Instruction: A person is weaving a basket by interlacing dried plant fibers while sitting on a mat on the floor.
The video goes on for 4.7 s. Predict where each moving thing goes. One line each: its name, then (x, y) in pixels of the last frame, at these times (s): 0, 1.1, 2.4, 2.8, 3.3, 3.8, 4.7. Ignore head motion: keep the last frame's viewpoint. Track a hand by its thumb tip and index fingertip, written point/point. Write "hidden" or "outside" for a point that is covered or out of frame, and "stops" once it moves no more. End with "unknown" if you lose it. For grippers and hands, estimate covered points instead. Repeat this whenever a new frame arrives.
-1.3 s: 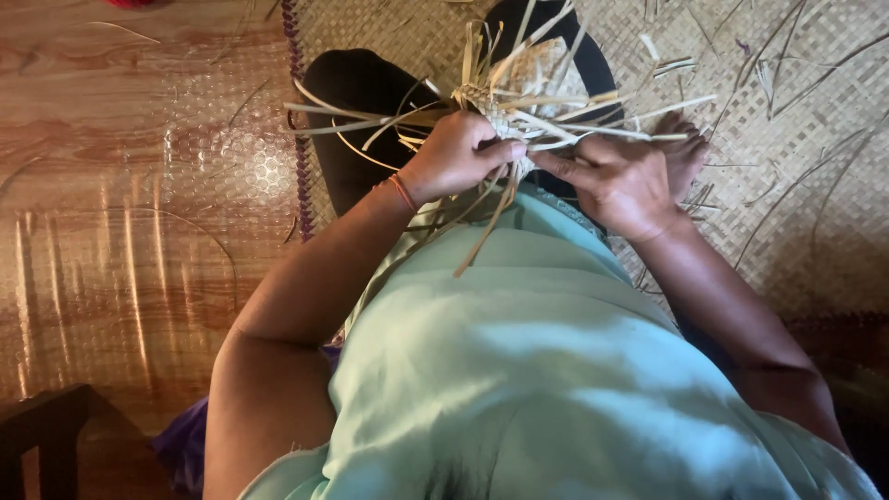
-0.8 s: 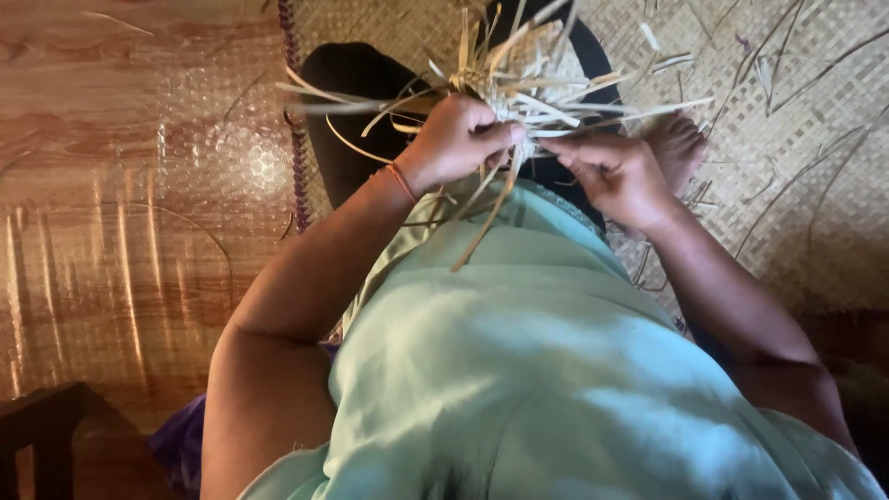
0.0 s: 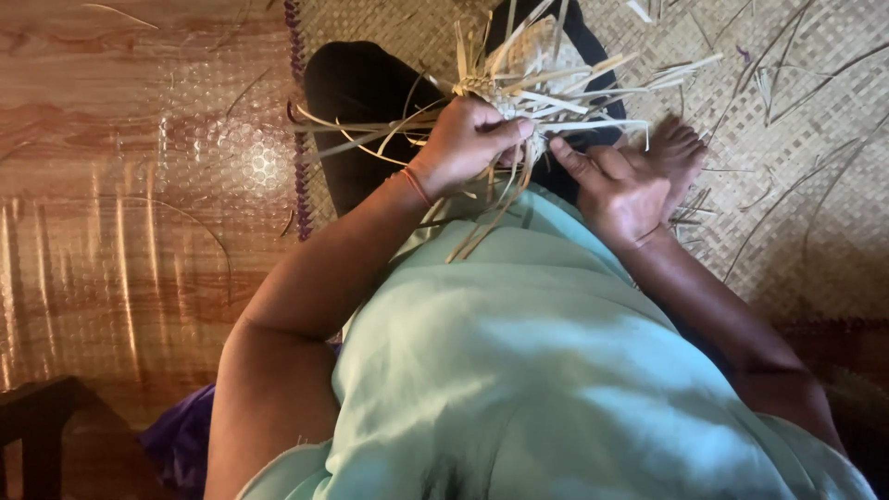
partly woven fiber basket: (521, 83) (506, 79) (507, 71) (504, 70) (517, 76) (529, 107) (527, 106)
thin metal weaving tool: hidden hidden (621, 175) (631, 177) (692, 181) (576, 165) (578, 162)
left hand: (535, 126)/(520, 158) (509, 120)/(503, 152) (487, 95)/(499, 111) (502, 121)/(504, 135) (504, 123)/(499, 137) (502, 131)/(509, 152) (495, 124)/(481, 170)
right hand: (591, 160)/(554, 144) (619, 151)/(599, 152) (638, 194)/(633, 181) (643, 197)/(641, 175) (684, 197)/(690, 169) (580, 185)/(554, 179) (584, 189)/(551, 179)

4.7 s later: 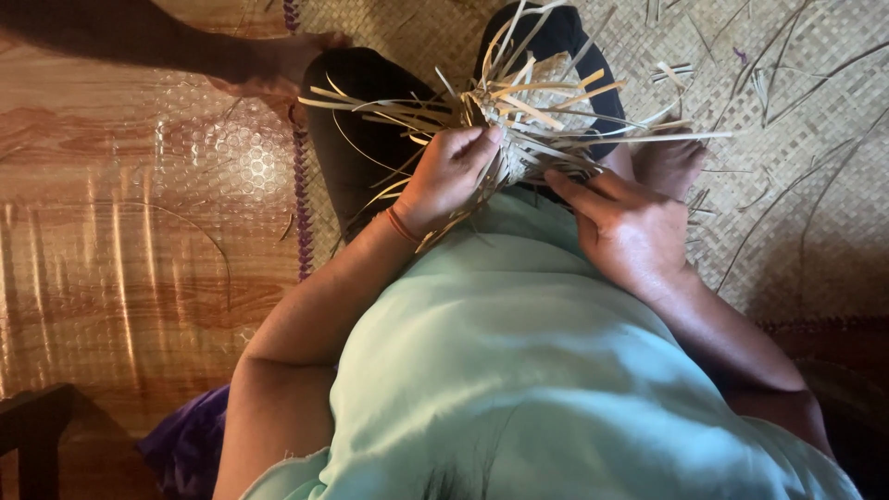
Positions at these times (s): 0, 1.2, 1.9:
left hand: (496, 129)/(482, 174) (504, 127)/(499, 167) (513, 134)/(505, 175)
right hand: (584, 194)/(551, 184) (578, 187)/(545, 182) (586, 170)/(552, 169)

